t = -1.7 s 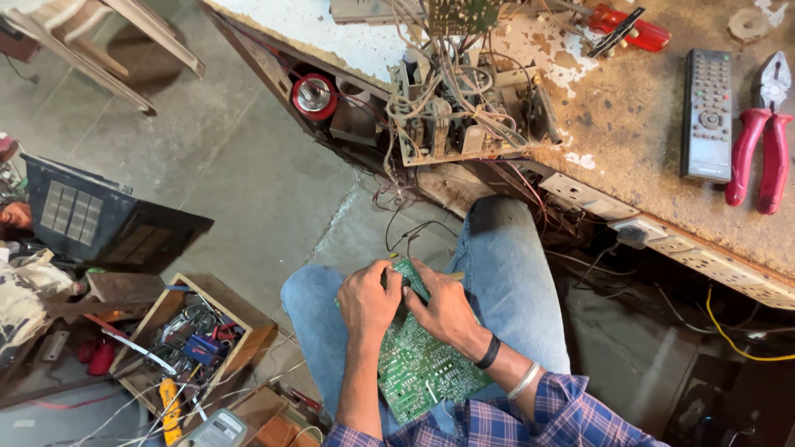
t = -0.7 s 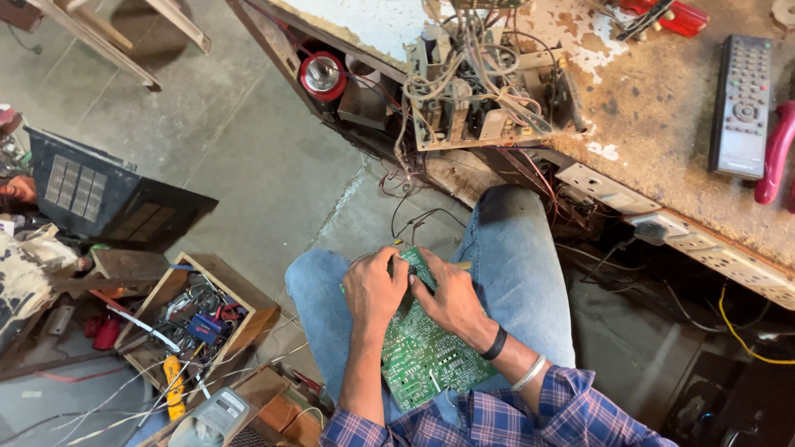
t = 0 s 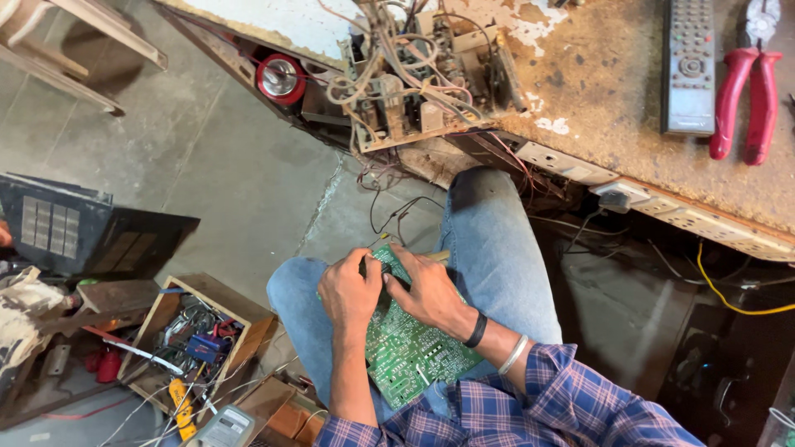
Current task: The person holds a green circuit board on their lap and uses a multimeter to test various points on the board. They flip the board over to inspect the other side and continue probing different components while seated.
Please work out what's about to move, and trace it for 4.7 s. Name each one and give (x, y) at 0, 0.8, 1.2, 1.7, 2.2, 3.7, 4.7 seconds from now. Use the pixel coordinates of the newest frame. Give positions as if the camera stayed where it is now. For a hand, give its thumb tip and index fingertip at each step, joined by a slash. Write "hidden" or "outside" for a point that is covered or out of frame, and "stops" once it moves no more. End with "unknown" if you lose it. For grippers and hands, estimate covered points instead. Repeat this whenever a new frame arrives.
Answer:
green circuit board: (410, 333) (411, 340) (401, 333) (406, 328) (400, 330) (396, 323) (397, 331)
left hand: (370, 254)/(367, 253) (366, 259)/(364, 257) (358, 257)/(355, 258) (356, 252)/(357, 255) (355, 256)/(355, 257) (346, 256)/(347, 256) (355, 259)/(354, 256)
right hand: (388, 280)/(395, 243) (385, 285)/(392, 245) (380, 291)/(387, 251) (381, 292)/(386, 252) (380, 291)/(387, 250) (789, 285)/(787, 282) outside

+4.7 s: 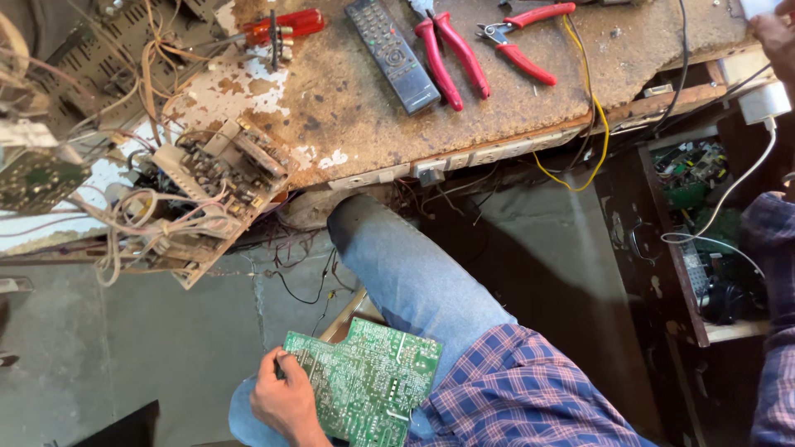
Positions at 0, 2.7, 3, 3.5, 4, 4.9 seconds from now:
green circuit board: (360, 382) (363, 381) (373, 374) (343, 409) (350, 379) (343, 403)
left hand: (281, 351)/(281, 347) (276, 355)/(278, 352) (292, 344)/(286, 341) (263, 413)/(248, 399) (270, 382)/(278, 365) (281, 384)/(257, 381)
right hand: (742, 22)/(744, 7) outside (409, 290)/(390, 280) (345, 361)/(346, 354) (365, 327)/(373, 324) (318, 345)/(315, 332)

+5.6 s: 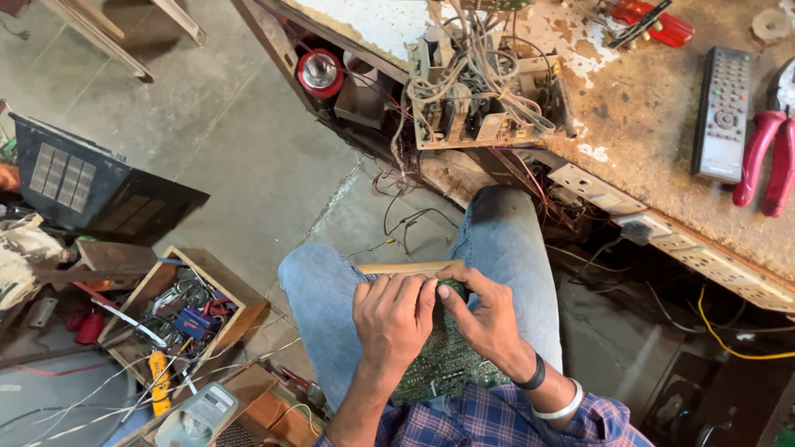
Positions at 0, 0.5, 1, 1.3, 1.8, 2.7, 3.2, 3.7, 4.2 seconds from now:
green circuit board: (443, 345) (443, 348) (443, 348) (441, 348) (441, 347) (443, 349) (444, 345) (433, 338) (433, 329)
left hand: (434, 280)/(424, 284) (436, 282)/(424, 287) (437, 282)/(425, 287) (438, 283)/(426, 286) (439, 284)/(425, 286) (438, 283)/(424, 286) (432, 282)/(422, 281) (413, 257)/(406, 262) (413, 254)/(408, 255)
right hand: (442, 289)/(444, 273) (443, 291)/(444, 273) (446, 293)/(447, 275) (448, 294)/(448, 276) (451, 298)/(448, 276) (447, 296)/(445, 275) (445, 289)/(443, 267) (423, 268)/(423, 247) (423, 271)/(424, 242)

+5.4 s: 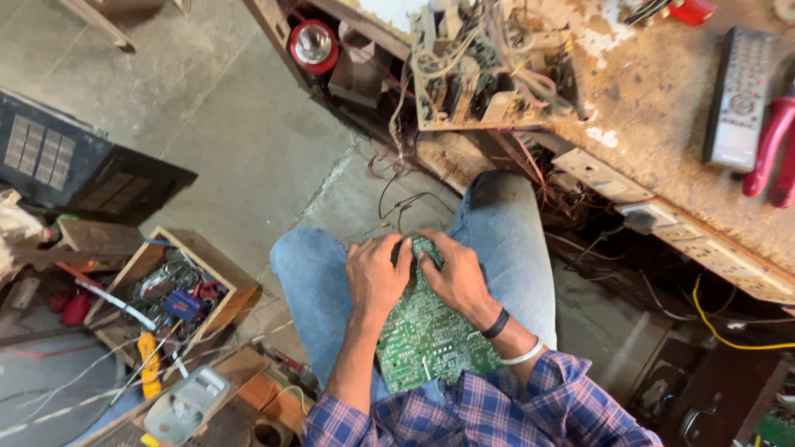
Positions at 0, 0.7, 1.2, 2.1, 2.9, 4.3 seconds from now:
right hand: (423, 256)/(421, 231) (423, 254)/(422, 230) (421, 253)/(421, 229) (453, 247)/(452, 226) (496, 258)/(486, 249) (409, 306)/(399, 301)

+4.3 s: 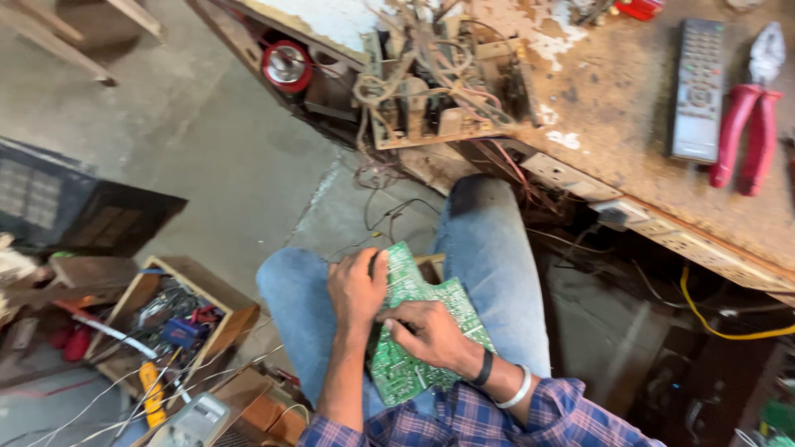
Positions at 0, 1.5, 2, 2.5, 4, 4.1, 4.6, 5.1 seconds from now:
green circuit board: (422, 329) (412, 321) (404, 313) (394, 314) (403, 305) stops
left hand: (383, 253)/(377, 251) (363, 252)/(358, 249) (359, 260)/(346, 252) (313, 294)/(332, 240) (356, 290)/(366, 252) (357, 290)/(366, 254) (359, 288)/(366, 252) (352, 297)/(368, 253)
right hand: (390, 323)/(380, 318) (388, 322)/(380, 316) (424, 282)/(435, 246) (434, 270)/(437, 249) (390, 340)/(381, 282) (391, 346)/(382, 287) (387, 351)/(379, 289) (385, 356)/(377, 296)

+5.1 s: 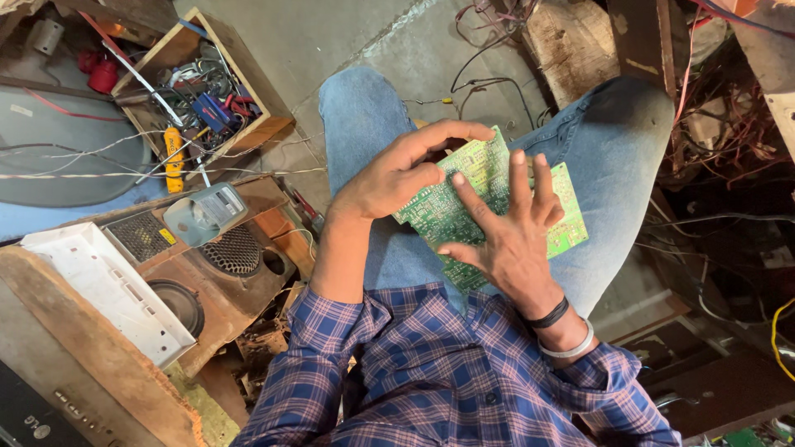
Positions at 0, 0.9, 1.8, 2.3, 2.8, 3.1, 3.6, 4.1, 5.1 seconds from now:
left hand: (438, 177)/(483, 134) (443, 171)/(471, 150) (445, 176)/(473, 151) (446, 176)/(473, 146) (440, 193)/(473, 161) (434, 186)/(465, 158) (415, 149)/(438, 130) (432, 137)/(457, 120) (429, 132)/(453, 116)
right hand: (435, 249)/(456, 185) (445, 237)/(474, 170) (448, 228)/(509, 150) (451, 231)/(520, 149) (476, 213)/(518, 166) (481, 209)/(511, 165) (466, 177)/(491, 133) (477, 167)/(506, 124) (475, 158)/(504, 113)

